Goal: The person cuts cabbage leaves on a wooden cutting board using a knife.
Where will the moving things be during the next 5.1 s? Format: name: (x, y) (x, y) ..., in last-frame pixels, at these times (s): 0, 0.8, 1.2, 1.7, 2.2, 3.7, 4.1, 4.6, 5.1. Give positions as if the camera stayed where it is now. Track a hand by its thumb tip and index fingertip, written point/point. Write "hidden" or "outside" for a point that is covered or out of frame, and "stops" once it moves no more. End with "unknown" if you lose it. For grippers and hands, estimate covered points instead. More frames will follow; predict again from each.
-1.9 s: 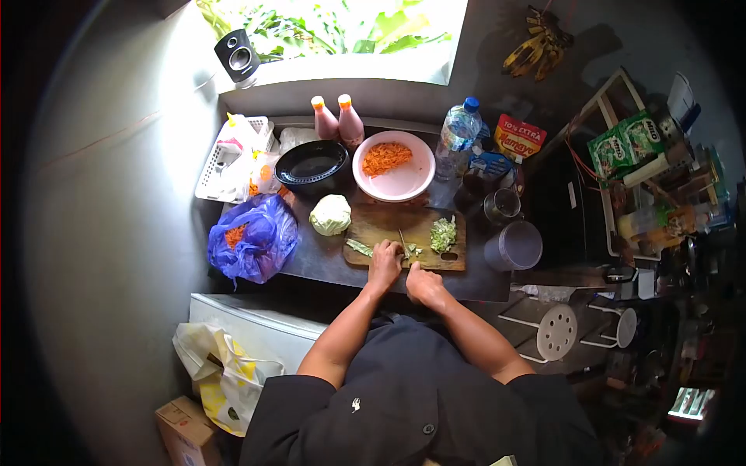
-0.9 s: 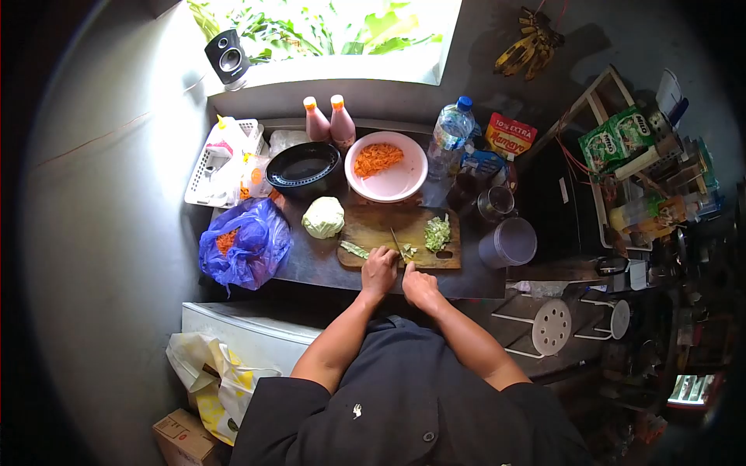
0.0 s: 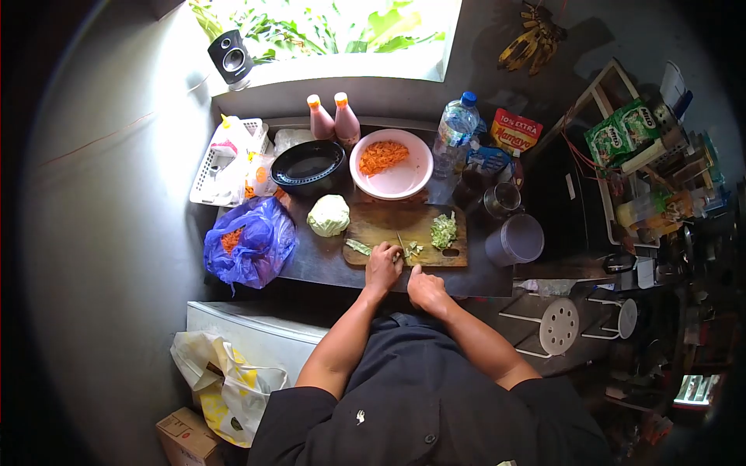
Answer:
kitchen knife: (404, 253) (403, 248) (403, 248) (401, 248) (402, 250) (420, 239) (417, 249) (450, 242) (459, 258)
long bunch of cabbage leaf strips: (359, 247) (359, 247) (359, 247) (359, 247) (359, 247) (374, 249) (373, 250) (382, 250) (385, 249)
left hand: (400, 256)/(401, 248) (399, 255)/(400, 248) (398, 254)/(399, 248) (398, 254)/(399, 249) (398, 254)/(398, 249) (413, 249)/(412, 246) (410, 251)/(411, 242) (419, 276)/(425, 267) (423, 275)/(423, 270)
right hand: (416, 282)/(419, 272) (416, 284)/(419, 269) (415, 281)/(418, 269) (415, 276)/(418, 267) (413, 279)/(415, 271) (425, 276)/(436, 261) (428, 280)/(432, 268) (447, 272)/(456, 264) (455, 285)/(465, 274)

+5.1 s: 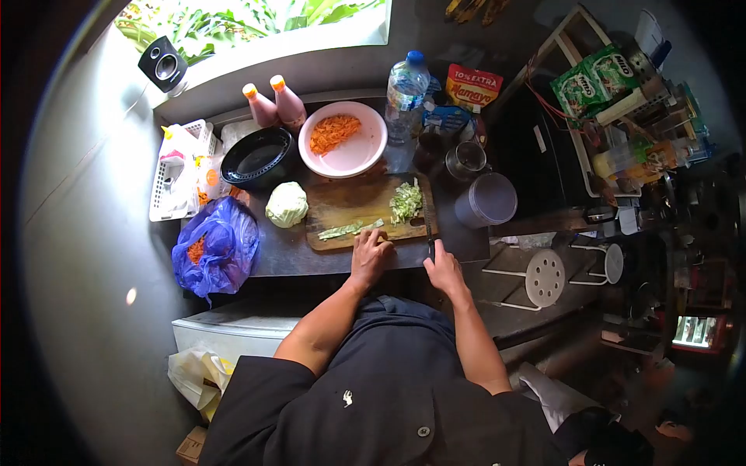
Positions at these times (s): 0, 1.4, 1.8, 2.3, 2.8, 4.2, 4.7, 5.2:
kitchen knife: (428, 227) (389, 222) (386, 225) (382, 222) (379, 218) stops
left hand: (393, 251)/(392, 245) (378, 230)/(378, 225) (373, 231)/(375, 224) (375, 230)/(376, 225) (376, 227)/(375, 224) stops
right hand: (428, 255)/(437, 243) (395, 247)/(406, 238) (395, 252)/(401, 242) (395, 253)/(398, 241) (393, 249)/(395, 237) stops

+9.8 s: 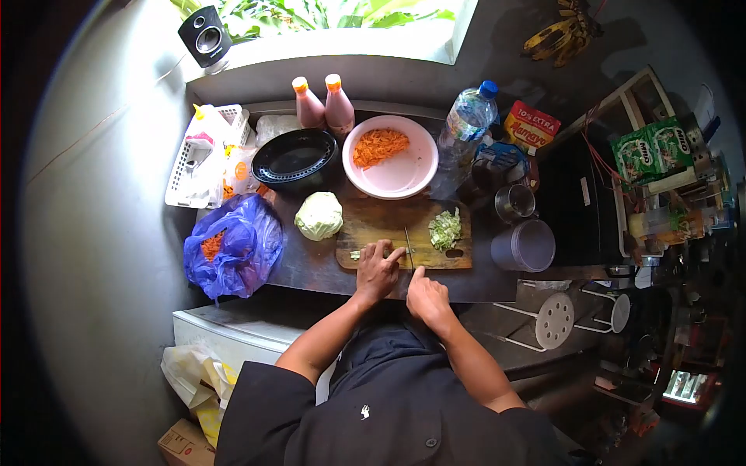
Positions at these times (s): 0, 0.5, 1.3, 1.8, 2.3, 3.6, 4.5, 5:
kitchen knife: (410, 249) (408, 251) (405, 248) (406, 249) (403, 249) (403, 252) (429, 244) (408, 250)
right hand: (417, 286)/(424, 270) (413, 294)/(419, 279) (413, 285)/(417, 273) (416, 288)/(421, 271) (411, 290)/(416, 276) (410, 288)/(414, 277) (436, 285)/(444, 265) (418, 287)/(424, 270)

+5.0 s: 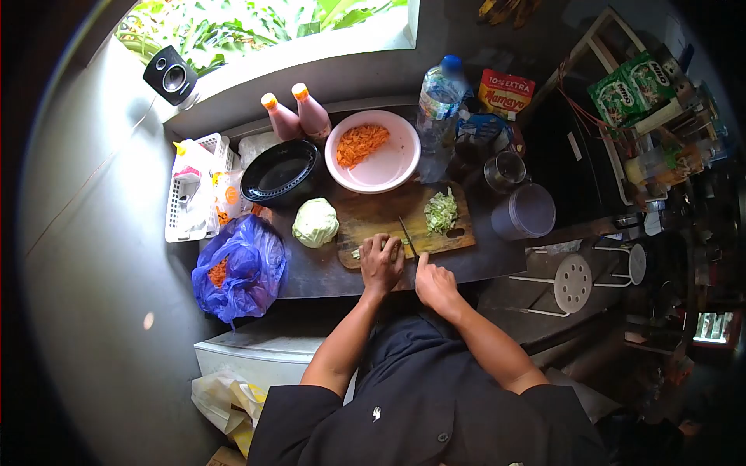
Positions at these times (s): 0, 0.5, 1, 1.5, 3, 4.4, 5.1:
left hand: (401, 247)/(397, 238) (398, 247)/(397, 239) (397, 245)/(396, 237) (396, 245)/(395, 237) (382, 266)/(385, 241) stops
right hand: (425, 274)/(428, 256) (420, 281)/(423, 263) (418, 274)/(422, 253) (415, 277)/(419, 260) (416, 278)/(418, 260) (413, 282)/(416, 261) (413, 284)/(414, 268)

